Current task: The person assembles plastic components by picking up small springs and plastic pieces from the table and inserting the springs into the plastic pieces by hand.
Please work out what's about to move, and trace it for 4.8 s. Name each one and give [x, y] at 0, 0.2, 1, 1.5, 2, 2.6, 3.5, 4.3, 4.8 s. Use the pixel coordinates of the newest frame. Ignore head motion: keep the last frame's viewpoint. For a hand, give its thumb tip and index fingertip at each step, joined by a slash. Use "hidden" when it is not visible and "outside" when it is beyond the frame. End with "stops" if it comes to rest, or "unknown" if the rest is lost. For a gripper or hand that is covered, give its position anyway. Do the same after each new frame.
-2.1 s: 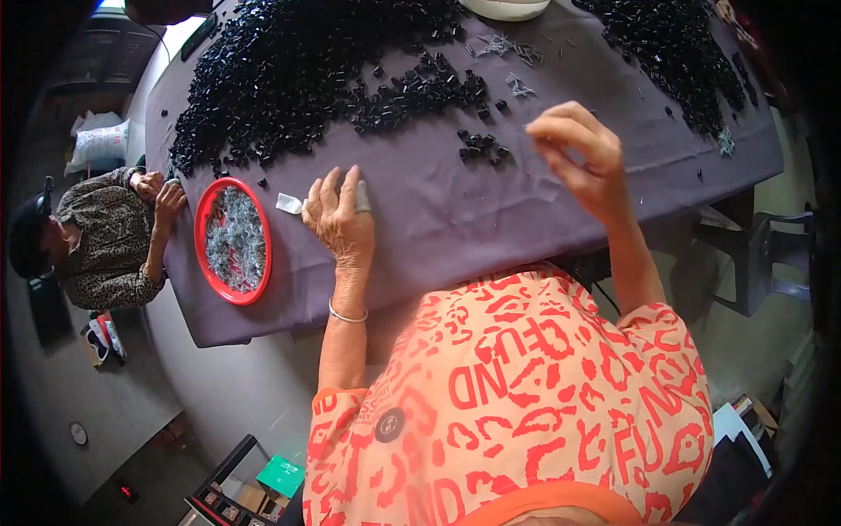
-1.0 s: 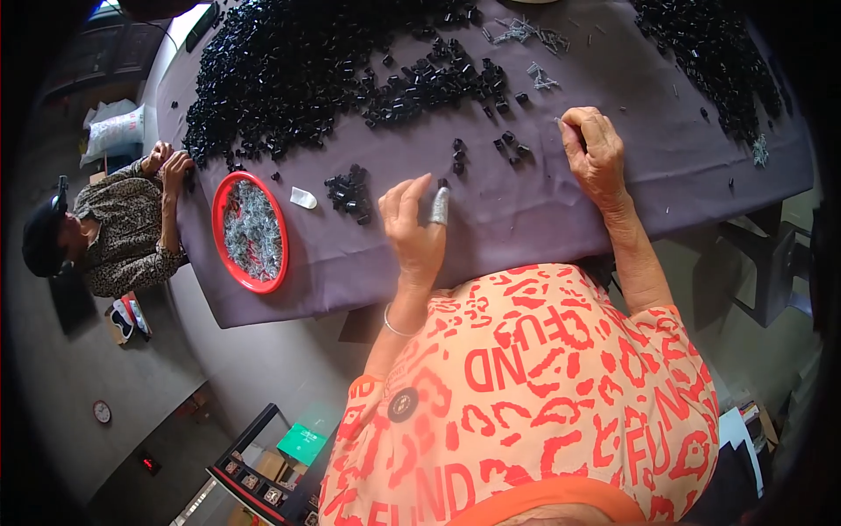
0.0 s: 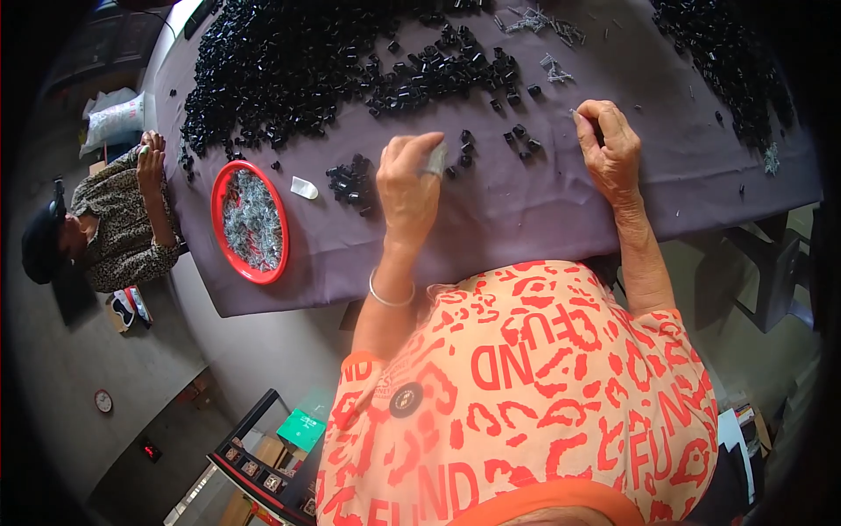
small black plastic piece: [467, 137] [463, 147] [446, 189] [468, 219] [468, 223] [467, 221] [467, 219] [454, 217] [454, 216]
small black plastic piece: [451, 172] [451, 172] [451, 172] [451, 172] [451, 172] [451, 172] [451, 172] [466, 175] [484, 192]
small metal spring: [573, 112] [572, 112] [578, 114] [473, 219] [475, 223] [474, 222] [471, 220] [463, 217] [462, 214]
left hand: [436, 156]/[436, 140] [453, 140]/[455, 120] [425, 195]/[434, 178] [459, 226]/[463, 208] [463, 230]/[462, 215] [457, 229]/[455, 215] [462, 227]/[467, 216] [442, 223]/[449, 212] [429, 227]/[451, 204]
right hand: [581, 112]/[585, 113] [581, 113]/[584, 113] [583, 114]/[586, 113] [484, 220]/[483, 215] [488, 223]/[486, 219] [488, 221]/[484, 218] [482, 224]/[477, 220] [477, 179]/[468, 165] [484, 197]/[481, 177]

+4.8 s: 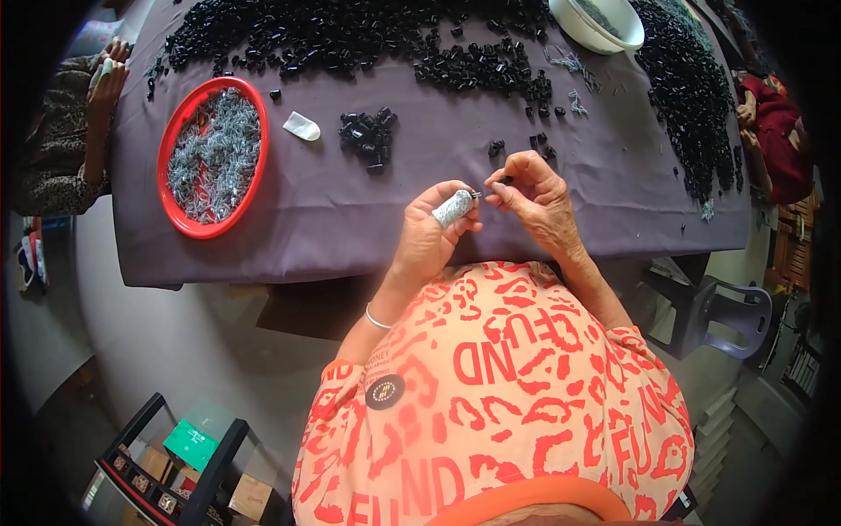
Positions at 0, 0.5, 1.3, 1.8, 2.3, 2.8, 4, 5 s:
small black plastic piece: [474, 195] [482, 196] [494, 197] [496, 193] [496, 192] hidden hidden hidden
small black plastic piece: [506, 180] [508, 194] [524, 190] [505, 191] [503, 189] [488, 199] hidden hidden
small metal spring: [481, 196] [488, 196] [500, 195] hidden hidden hidden hidden hidden
right hand: [496, 188]/[500, 168] [504, 206]/[504, 194] [530, 196]/[527, 183] [511, 202]/[511, 186] [509, 199]/[508, 187] [497, 201]/[491, 178] [442, 232]/[430, 183] [518, 159]/[522, 151]

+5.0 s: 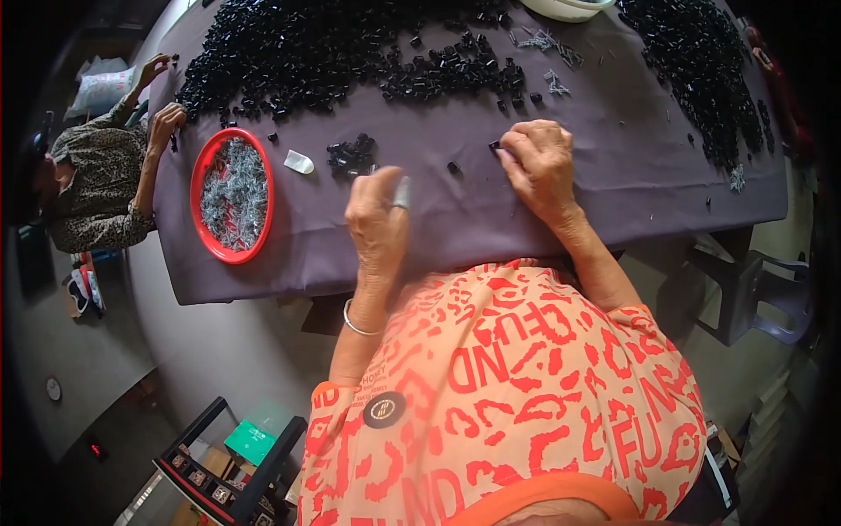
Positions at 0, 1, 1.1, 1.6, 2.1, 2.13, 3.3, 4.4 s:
small black plastic piece: hidden hidden hidden hidden [464, 189] [466, 190] [461, 211] [459, 203]
small metal spring: hidden hidden hidden [562, 137] [498, 176] [492, 183] [467, 210] hidden
left hand: [400, 186]/[396, 172] [489, 154]/[483, 145] [486, 154]/[480, 146] [448, 191]/[445, 185] [456, 198]/[462, 187] [457, 200]/[463, 188] [458, 217]/[466, 211] [450, 203]/[461, 200]
right hand: [503, 155]/[503, 146] [565, 105]/[566, 99] [556, 103]/[557, 97] [570, 138]/[570, 130] [514, 176]/[511, 169] [507, 183]/[503, 176] [478, 214]/[474, 207] [483, 165]/[477, 154]

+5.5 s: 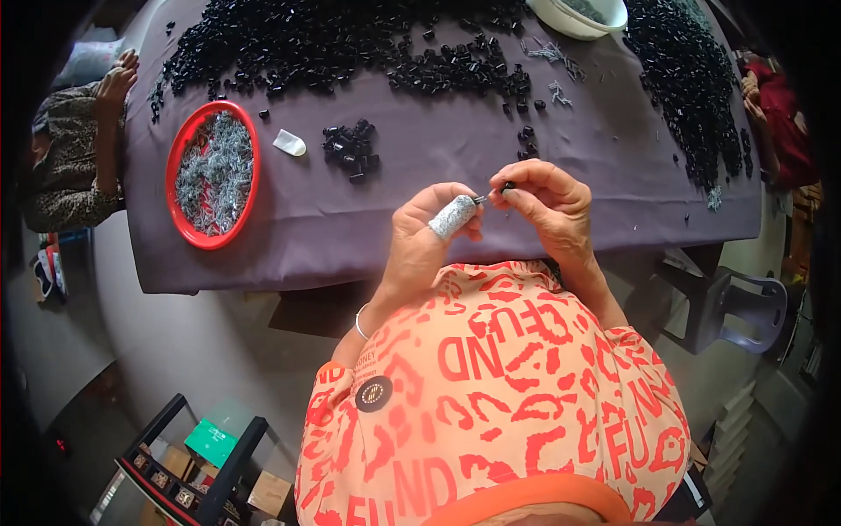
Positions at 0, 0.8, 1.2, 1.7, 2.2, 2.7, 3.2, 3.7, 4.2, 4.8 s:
small black plastic piece: [507, 187] [494, 202] [489, 202] [483, 199] [476, 196] [474, 190] hidden hidden hidden hidden
left hand: [464, 201]/[472, 196] [468, 212]/[471, 204] [465, 214]/[470, 202] [466, 211]/[466, 200] [461, 208]/[462, 199] [463, 199]/[463, 186] [443, 199]/[447, 184] [464, 184]/[456, 190] [452, 201]/[455, 183] [401, 181]/[400, 175]
right hand: [510, 194]/[504, 178] [500, 211]/[497, 195] [500, 211]/[494, 197] [497, 207]/[488, 194] [487, 206]/[482, 191] [479, 199]/[476, 187] [470, 193]/[463, 185] [473, 194]/[466, 171] [429, 219]/[416, 173] [427, 188]/[409, 140]

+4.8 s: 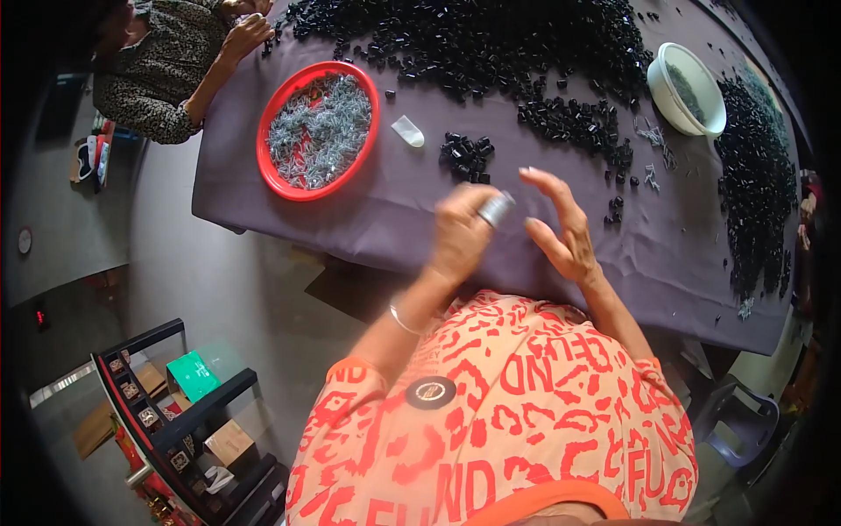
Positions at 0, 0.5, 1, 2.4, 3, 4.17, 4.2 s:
small heap of black plastic pieces: [467, 156] [462, 174] hidden hidden hidden hidden hidden
left hand: [500, 206]/[500, 200] [452, 173]/[459, 149] [378, 240]/[371, 224] [507, 208]/[516, 189] [550, 231]/[561, 188] [555, 265]/[564, 237] [555, 265]/[565, 238]
right hand: [526, 222]/[524, 174] [468, 178]/[460, 145] [397, 243]/[369, 222] [530, 213]/[539, 176] [569, 211]/[582, 183] [630, 225]/[636, 218] [630, 224]/[636, 216]

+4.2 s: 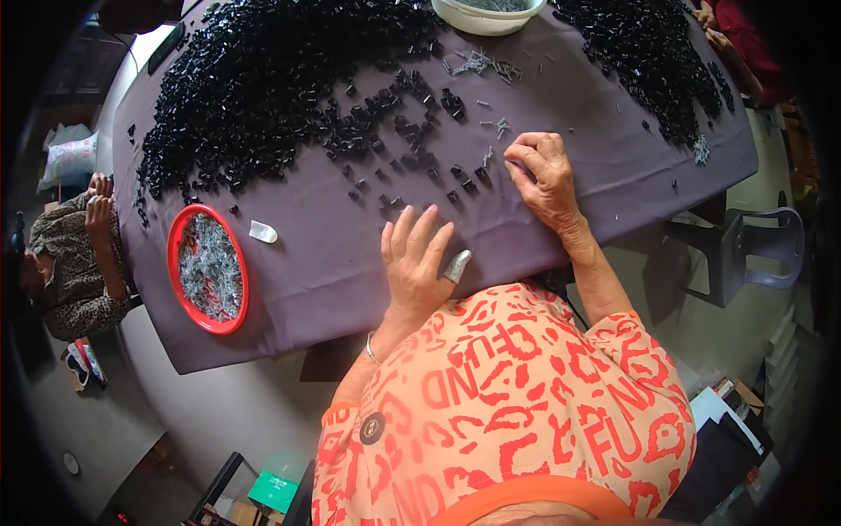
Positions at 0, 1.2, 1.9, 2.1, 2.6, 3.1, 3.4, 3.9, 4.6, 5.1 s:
small metal spring: hidden [509, 154] [503, 150] [500, 162] [496, 169] [512, 161] [519, 157] [522, 154] [478, 189] [489, 180]
left hand: [459, 255]/[448, 228] [394, 263]/[386, 249] [396, 230]/[387, 215] [457, 196]/[447, 179] [492, 185]/[490, 176] [494, 170]/[491, 162] [369, 223]/[358, 218] [402, 210]/[394, 205] [469, 206]/[461, 197] [483, 187]/[475, 185]
right hand: [510, 166]/[509, 156] [515, 147]/[514, 144] [515, 141]/[510, 136] [510, 152]/[505, 146] [504, 168]/[503, 158] [525, 156]/[526, 151] [524, 159]/[522, 153] [529, 153]/[526, 145] [488, 187]/[484, 178] [495, 182]/[495, 175]

